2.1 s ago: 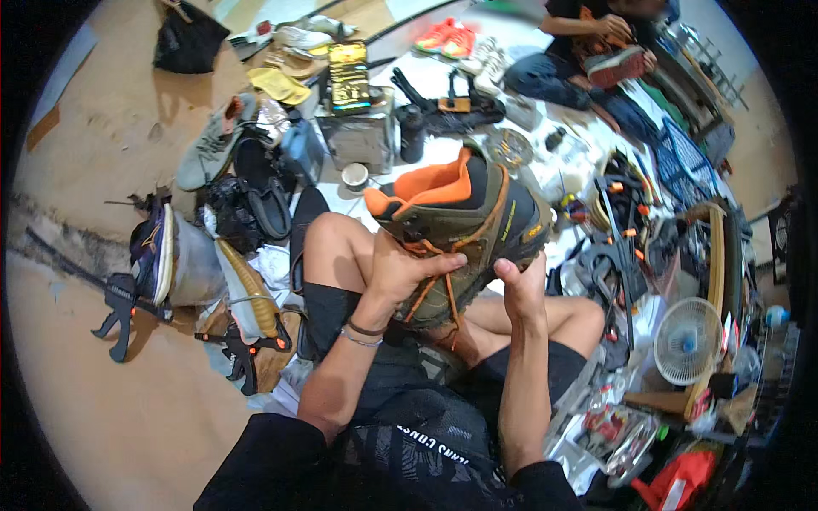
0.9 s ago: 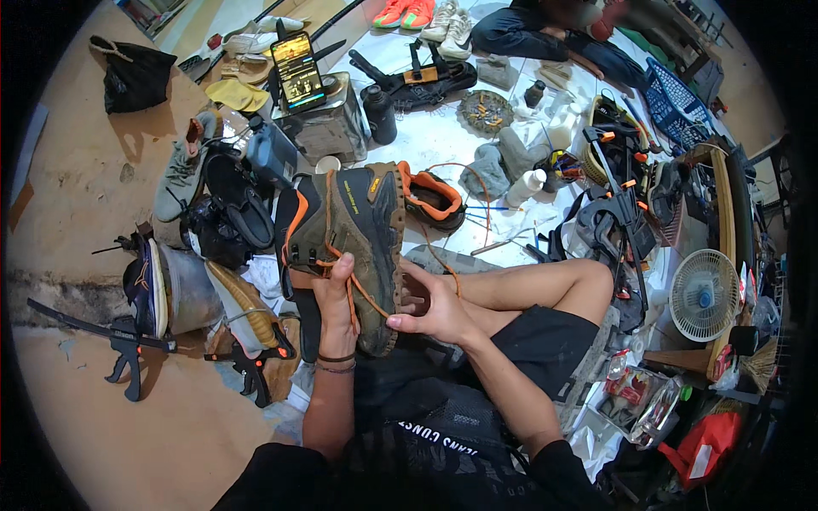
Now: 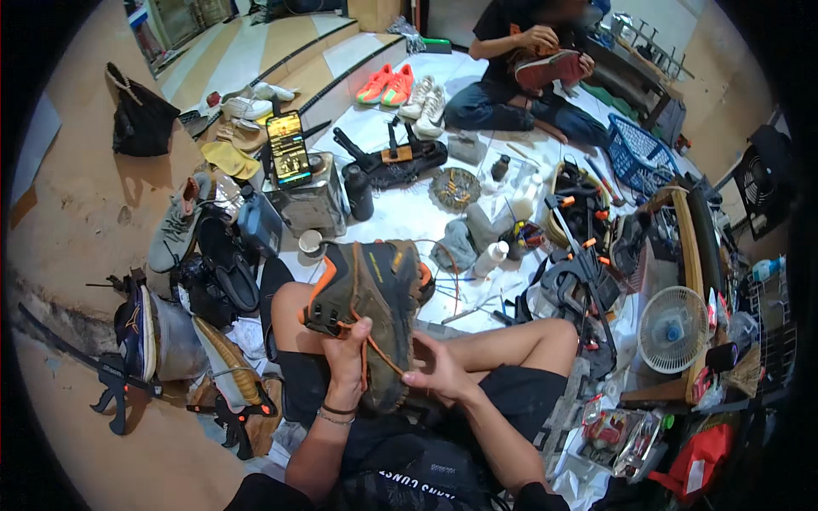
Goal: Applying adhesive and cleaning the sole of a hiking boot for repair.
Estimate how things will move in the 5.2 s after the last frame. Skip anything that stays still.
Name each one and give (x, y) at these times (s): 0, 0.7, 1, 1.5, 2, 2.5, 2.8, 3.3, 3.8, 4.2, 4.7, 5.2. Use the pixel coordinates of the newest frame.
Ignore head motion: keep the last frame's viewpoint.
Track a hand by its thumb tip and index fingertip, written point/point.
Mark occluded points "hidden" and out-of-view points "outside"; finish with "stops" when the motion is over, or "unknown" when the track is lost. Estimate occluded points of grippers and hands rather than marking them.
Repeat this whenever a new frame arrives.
olive hiking boot with orange lining: (371, 313) (365, 304) (355, 309) (364, 307) (357, 306) (384, 355) (403, 372) (401, 393) (408, 393) (408, 392) (409, 402) (402, 403)
olive hiking boot with orange lining: (426, 284) (426, 284) (426, 284) (426, 284) (426, 284) (426, 284) (426, 284) (426, 284) (391, 268) (402, 267) (396, 242) (399, 243)
left hand: (363, 319)/(353, 294) (354, 309)/(360, 284) (347, 320)/(345, 290) (348, 322)/(342, 290) (349, 322)/(339, 291) (386, 389)/(369, 354) (403, 390)/(392, 347) (375, 392)/(381, 370) (402, 303)/(405, 275) (406, 287)/(398, 275) (409, 258)/(398, 243) (339, 323)/(344, 313)
right hand: (401, 378)/(403, 336) (414, 357)/(419, 298) (411, 364)/(410, 305) (424, 371)/(416, 306) (406, 375)/(403, 315) (492, 336)/(479, 323) (485, 358)/(481, 336) (448, 404)/(455, 363) (456, 405)/(466, 373) (457, 403)/(472, 385) (460, 409)/(453, 395) (453, 400)/(444, 378)

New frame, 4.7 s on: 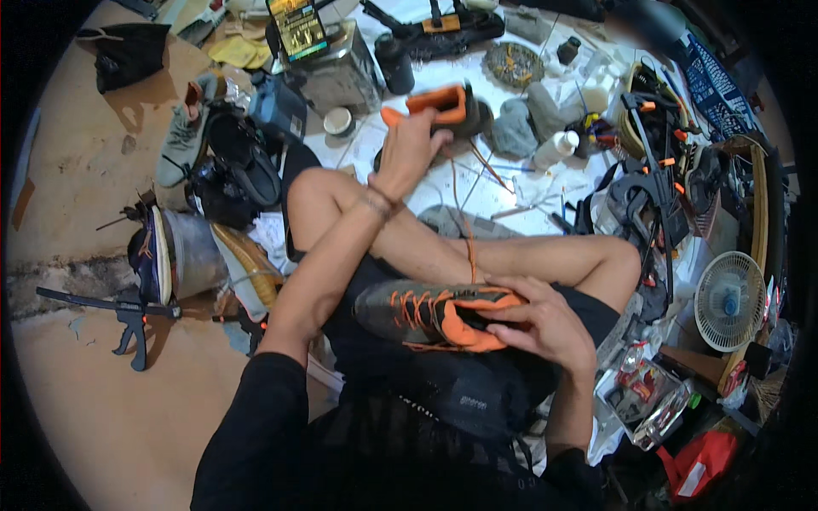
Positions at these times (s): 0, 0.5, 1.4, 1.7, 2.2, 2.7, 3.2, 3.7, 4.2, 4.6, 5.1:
olive hiking boot with orange lining: (441, 317) (431, 318) (436, 330) (403, 286) (377, 306) (403, 315) (383, 345) stops
red and white snack packet: (638, 382) (638, 382) (638, 382) (638, 382) (628, 358) (652, 335) (450, 279) hidden hidden hidden hidden
left hand: (453, 139)/(440, 120) (362, 217)/(370, 203) (308, 339)/(322, 267) (293, 267)/(294, 186) (412, 224)/(414, 219) (455, 237)/(457, 227) (390, 173)/(450, 139) unknown
right hand: (498, 334)/(492, 316) (492, 321)/(484, 293) (492, 386)/(495, 390) (454, 360)/(468, 332) (610, 359)/(624, 355) (629, 368)/(641, 368) (472, 394)/(481, 389) (561, 220)/(565, 215) (552, 201)/(549, 193) (557, 175)/(555, 166) (561, 106)/(558, 95)

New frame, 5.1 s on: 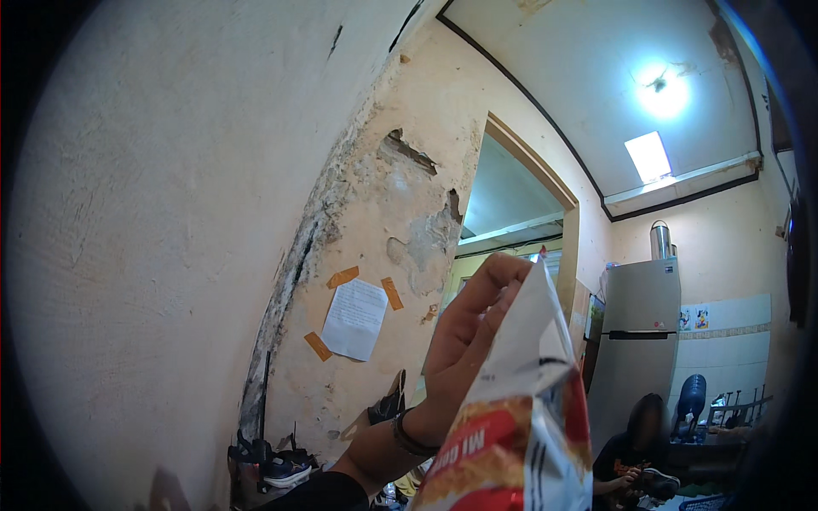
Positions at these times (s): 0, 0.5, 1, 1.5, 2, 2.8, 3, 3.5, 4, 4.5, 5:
red and white snack packet: (518, 409) (440, 490) outside outside outside (258, 435) hidden hidden hidden hidden hidden
left hand: (502, 301)/(533, 287) (421, 470)/(436, 462) outside outside outside (255, 424)/(250, 419) (229, 438)/(227, 434) (231, 444)/(227, 441) (294, 424)/(291, 424) outside outside

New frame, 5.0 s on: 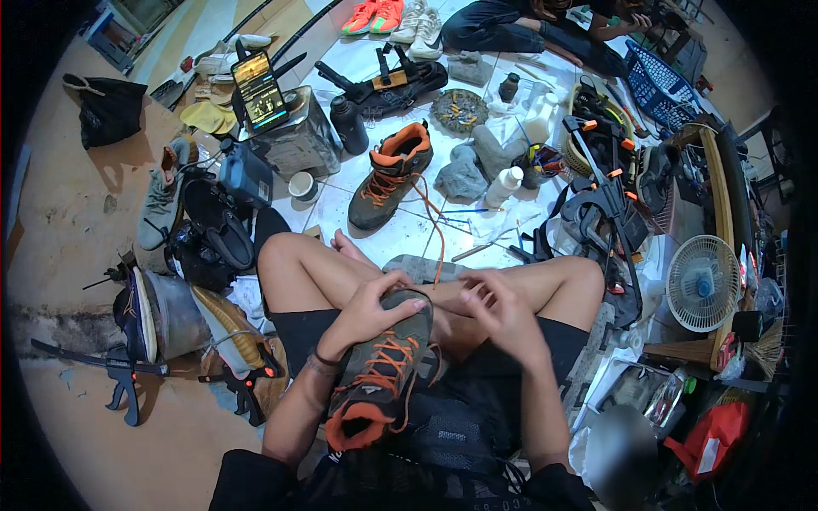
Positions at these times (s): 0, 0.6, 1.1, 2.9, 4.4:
olive hiking boot with orange lining: (381, 370) (391, 376) (400, 366) stops
blue paintbrush: (465, 211) (452, 222) (451, 230) (532, 262) (566, 267)
left hand: (420, 306)/(415, 292) (442, 295)/(437, 289) (418, 218)/(412, 191) (475, 284)/(479, 285) (478, 169)/(480, 168)
right hand: (464, 292)/(467, 277) (470, 224)/(471, 214) (471, 229)/(471, 223) (542, 251)/(535, 255) (544, 264)/(547, 270)

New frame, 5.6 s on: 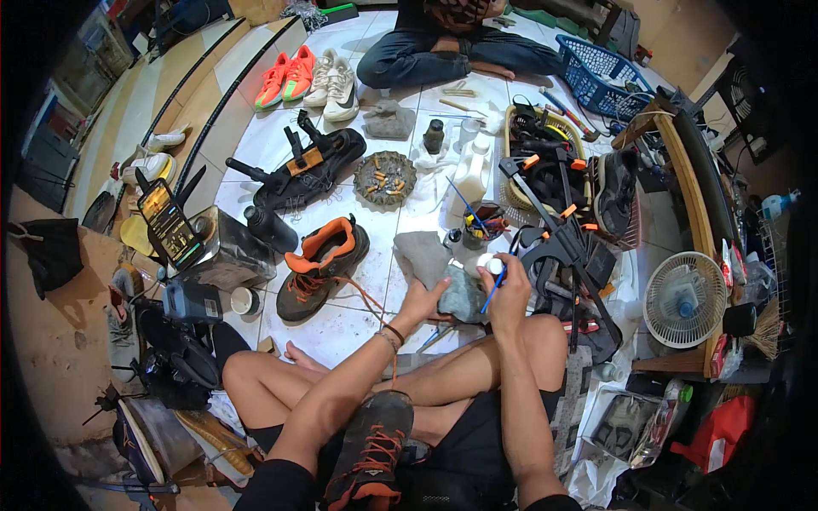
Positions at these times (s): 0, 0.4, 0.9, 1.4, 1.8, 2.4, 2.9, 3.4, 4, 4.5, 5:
blue paintbrush: (493, 290) (518, 277) (425, 319) (442, 317) (458, 233) (477, 98) (510, 82) (529, 84) (482, 125) (471, 133) (462, 135)
small white plastic bottle: (491, 267) (508, 256) (506, 249) stops
crumpled blue-grey rag: (461, 295) (480, 282) stops
small dark bottle: (433, 137) (433, 137) (436, 136) (439, 143) (446, 145) (431, 146) (439, 144) (438, 144) (439, 144) (430, 138) (438, 101)
clear drinking glass: (468, 134) (468, 134) (468, 134) (468, 134) (476, 131) (448, 118) (458, 94) (464, 91) (471, 133) (458, 140) hidden
left hand: (451, 280)/(435, 265) (434, 290)/(413, 267) (441, 153)/(422, 125) (443, 156)/(428, 135) (444, 162)/(429, 142) (439, 161)/(424, 142) (444, 160)/(428, 141) (443, 160)/(427, 141) (443, 159)/(427, 139) (441, 153)/(423, 135) (455, 118)/(442, 108)
right hand: (484, 270)/(499, 258) (507, 268)/(525, 244) (410, 318)/(410, 308) (432, 309)/(427, 297) (471, 135)/(479, 115) (471, 143)/(443, 102) (479, 112)/(474, 84) (489, 96)/(479, 74) (475, 144)/(474, 123) (463, 154)/(465, 134) (448, 160)/(449, 145)

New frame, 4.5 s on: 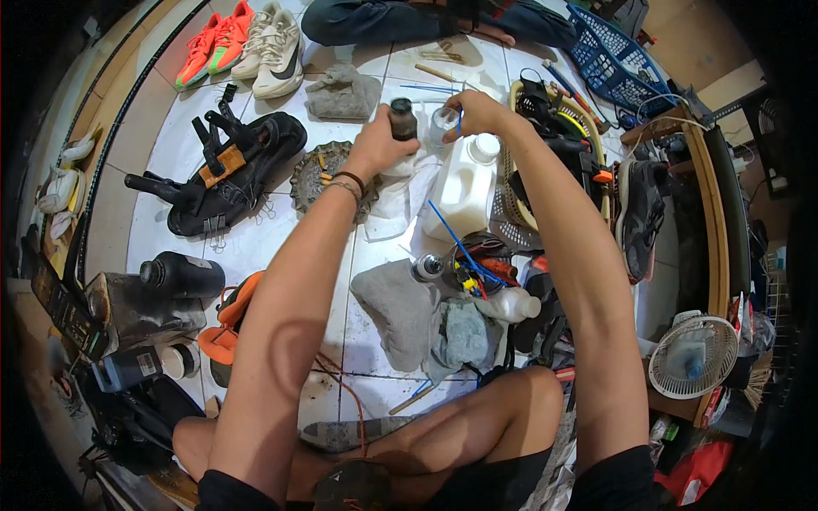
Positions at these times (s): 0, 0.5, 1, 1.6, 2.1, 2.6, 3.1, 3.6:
blue paintbrush: (460, 115) (448, 118) (459, 118) (634, 166) (383, 335) (407, 331) (405, 325) (410, 339)
grey cloth: (397, 310) (397, 310) (397, 310) (397, 310) (396, 288) (398, 298) (391, 312) (396, 320)
small dark bottle: (403, 121) (421, 71) (428, 101) (402, 86) (355, 212) (367, 219) (368, 216) (365, 229)
left hand: (418, 143)/(393, 115) (445, 98)/(424, 81) (448, 124)/(432, 103) (433, 106)/(410, 82) (374, 236)/(355, 201) (387, 239)/(365, 199) (398, 228)/(378, 207) (392, 232)/(372, 215)
right hand: (447, 144)/(450, 115) (427, 152)/(428, 130) (444, 143)/(446, 125) (571, 156)/(576, 114) (379, 352)/(370, 333) (400, 358)/(392, 336) (405, 343)/(390, 314) (396, 344)/(397, 326)

